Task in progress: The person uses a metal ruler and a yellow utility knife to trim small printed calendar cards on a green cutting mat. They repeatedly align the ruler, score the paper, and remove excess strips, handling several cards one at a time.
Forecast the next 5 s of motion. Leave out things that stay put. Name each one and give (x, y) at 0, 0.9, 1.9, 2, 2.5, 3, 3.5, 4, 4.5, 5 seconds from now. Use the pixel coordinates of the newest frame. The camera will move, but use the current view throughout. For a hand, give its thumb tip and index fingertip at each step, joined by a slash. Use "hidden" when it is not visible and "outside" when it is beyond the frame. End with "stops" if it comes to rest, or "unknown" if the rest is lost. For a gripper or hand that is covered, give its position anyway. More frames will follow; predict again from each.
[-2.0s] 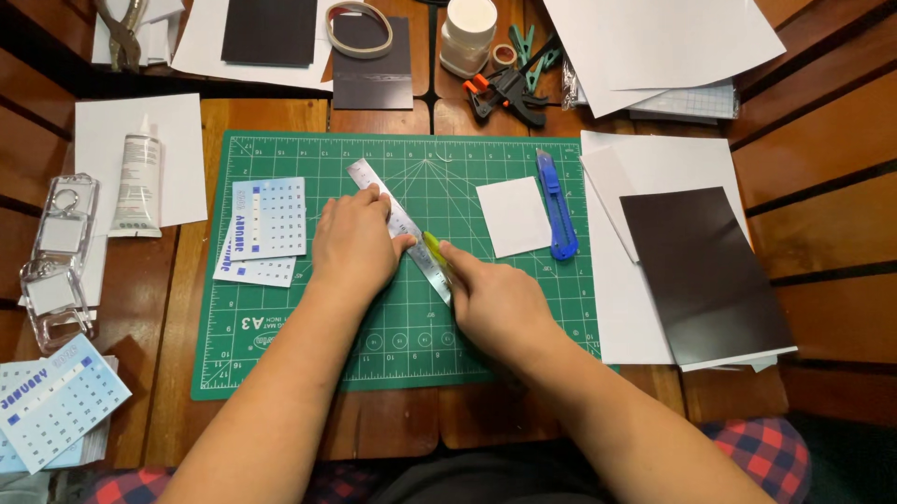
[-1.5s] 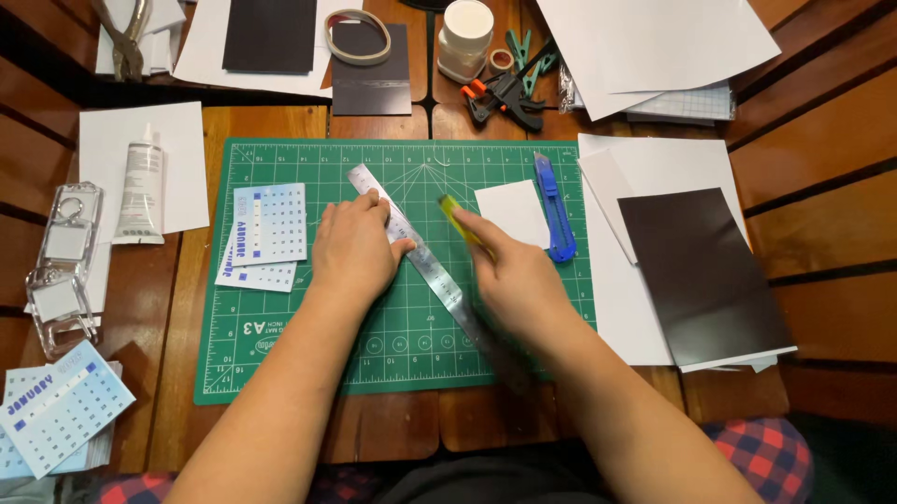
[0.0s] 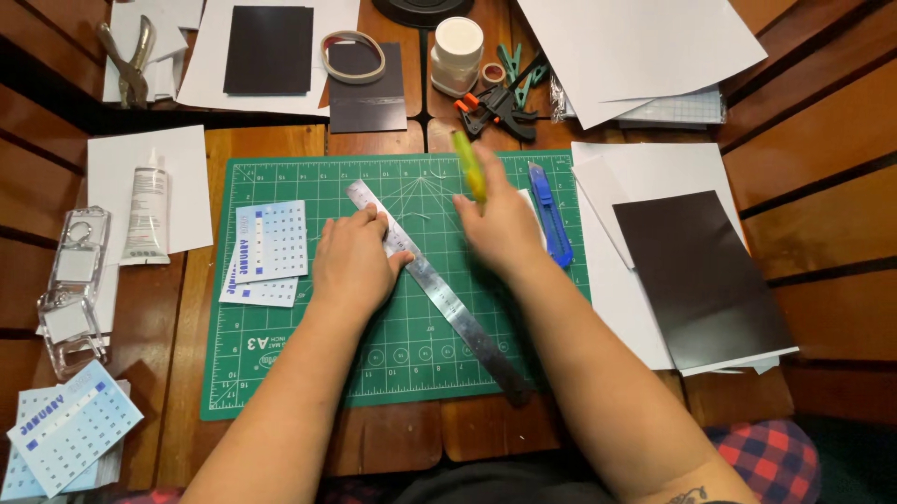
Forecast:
yellow utility knife: (471, 168) (436, 142) (398, 219) (396, 219) (392, 217) (399, 228) (415, 241) (429, 258) (435, 265) (457, 220)
right hand: (457, 206)/(473, 148) (422, 183)/(427, 184) (407, 238)/(400, 208) (407, 238)/(400, 210) (406, 233)/(395, 209) (416, 245)/(407, 219) (433, 261)/(420, 235) (448, 279)/(432, 253) (458, 291)/(441, 264) (469, 266)/(438, 239)

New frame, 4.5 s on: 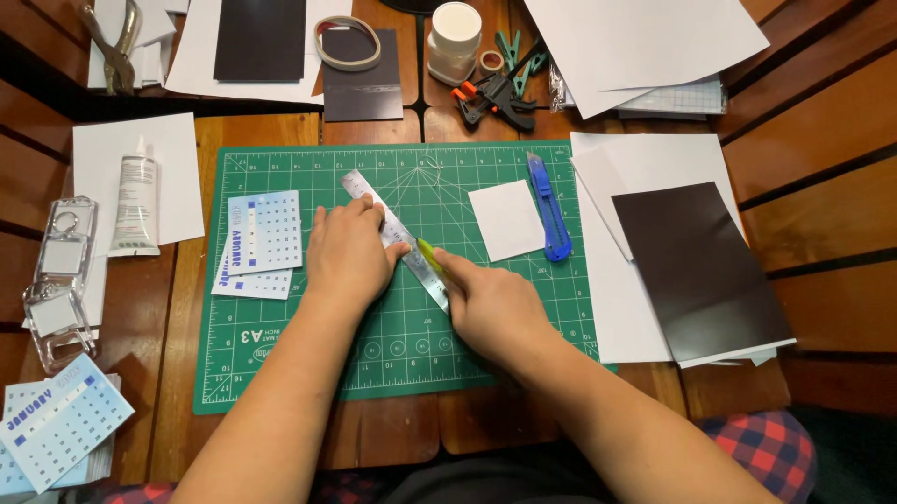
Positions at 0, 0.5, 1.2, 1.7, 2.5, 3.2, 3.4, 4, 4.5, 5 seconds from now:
yellow utility knife: (432, 258) (454, 211) (455, 154) (400, 203) (392, 205) (391, 209) (393, 216) (413, 232) (448, 258) (482, 325)
right hand: (455, 284)/(437, 256) (467, 258)/(435, 231) (442, 194)/(431, 177) (408, 225)/(405, 196) (408, 221)/(398, 199) (407, 224)/(395, 201) (411, 231)/(400, 207) (432, 251)/(418, 230) (467, 283)/(452, 252) (477, 367)/(506, 351)

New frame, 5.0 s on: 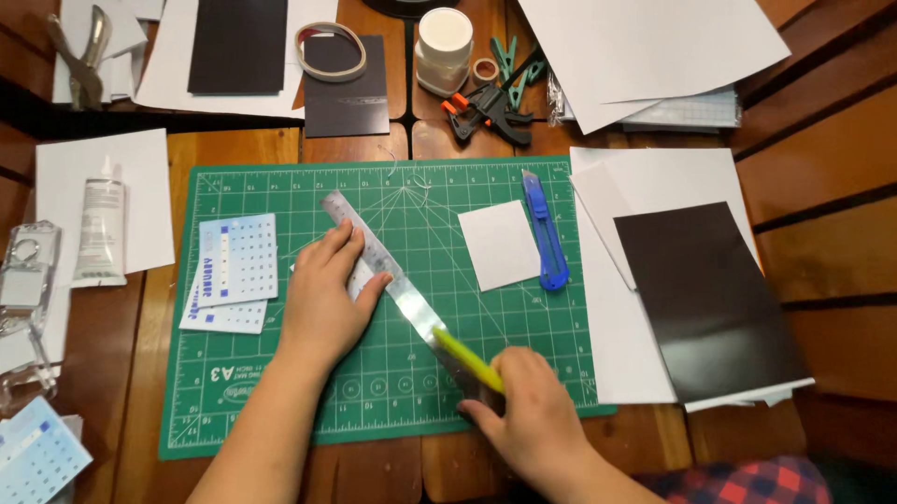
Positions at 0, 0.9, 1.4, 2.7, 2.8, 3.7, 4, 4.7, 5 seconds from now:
yellow utility knife: (471, 360) (472, 390) (473, 391) (471, 386) stops
right hand: (464, 406)/(496, 390) (486, 413)/(498, 406) (481, 410)/(495, 402) stops

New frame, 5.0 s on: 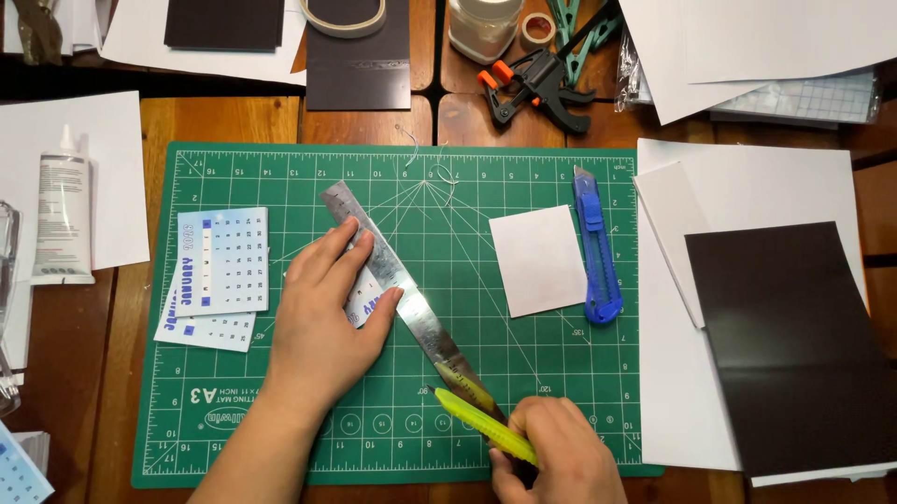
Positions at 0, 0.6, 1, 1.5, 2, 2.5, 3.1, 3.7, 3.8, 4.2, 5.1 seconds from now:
yellow utility knife: (488, 427) (519, 396) (407, 260) (384, 255) (372, 250) (371, 255) (374, 264) (401, 292) (406, 301) (425, 327) (513, 275)
left hand: (396, 292)/(371, 236) (397, 294)/(367, 239) (400, 297)/(372, 238) (397, 293)/(369, 237) (393, 287)/(367, 237) (385, 260)/(365, 232) (390, 264)/(376, 242) (399, 285)/(377, 244) stops
right hand: (499, 451)/(517, 446) (509, 425)/(517, 425) (421, 303)/(412, 237) (395, 288)/(388, 232) (390, 295)/(384, 237) (383, 289)/(380, 244) (388, 292)/(381, 250) (422, 327)/(410, 280) (428, 336)/(416, 287) (448, 368)/(431, 317) (515, 287)/(515, 315)

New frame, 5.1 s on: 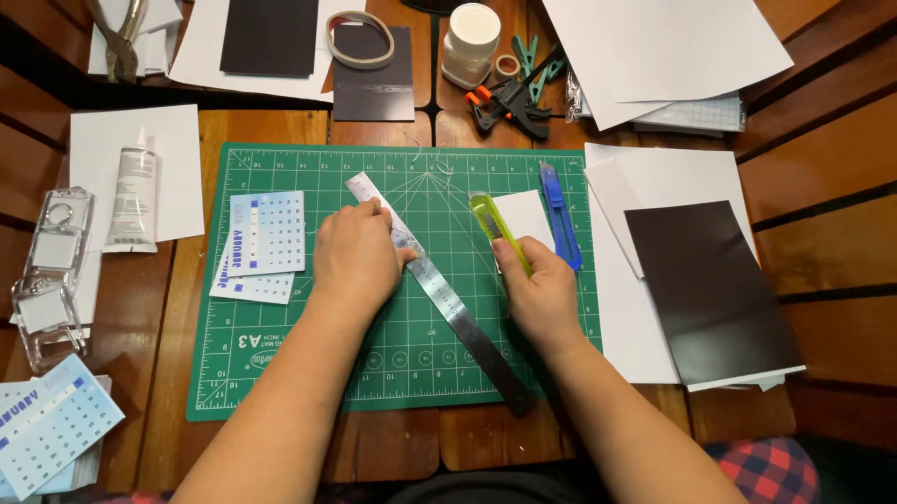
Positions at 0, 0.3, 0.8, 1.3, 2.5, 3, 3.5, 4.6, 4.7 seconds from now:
yellow utility knife: (500, 235) (489, 233) (465, 202) (421, 163) (402, 214) (398, 216) (396, 216) (407, 229) (410, 231)
right hand: (502, 243)/(502, 267) (494, 258)/(479, 256) (439, 242)/(454, 231) (419, 203)/(431, 193) (416, 241)/(410, 208) (411, 243)/(404, 207) (410, 245)/(403, 209) (425, 253)/(412, 228) (429, 257)/(414, 229)

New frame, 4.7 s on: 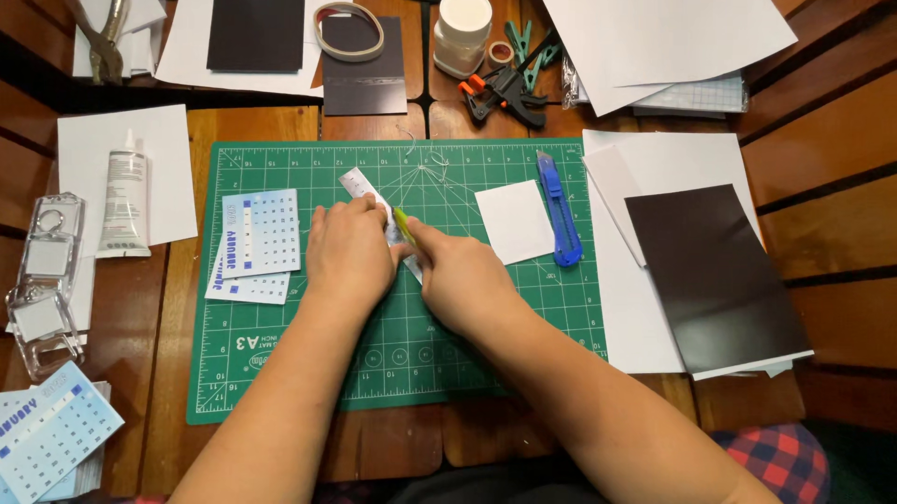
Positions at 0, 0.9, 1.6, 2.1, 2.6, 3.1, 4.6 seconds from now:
yellow utility knife: (405, 227) (435, 260) (440, 231) (397, 214) (398, 207) (394, 213) (411, 236)
right hand: (426, 253)/(410, 224) (455, 289)/(437, 259) (457, 258)/(443, 221) (416, 242)/(403, 207) (415, 239)/(406, 201) (410, 241)/(400, 205) (435, 261)/(416, 233)

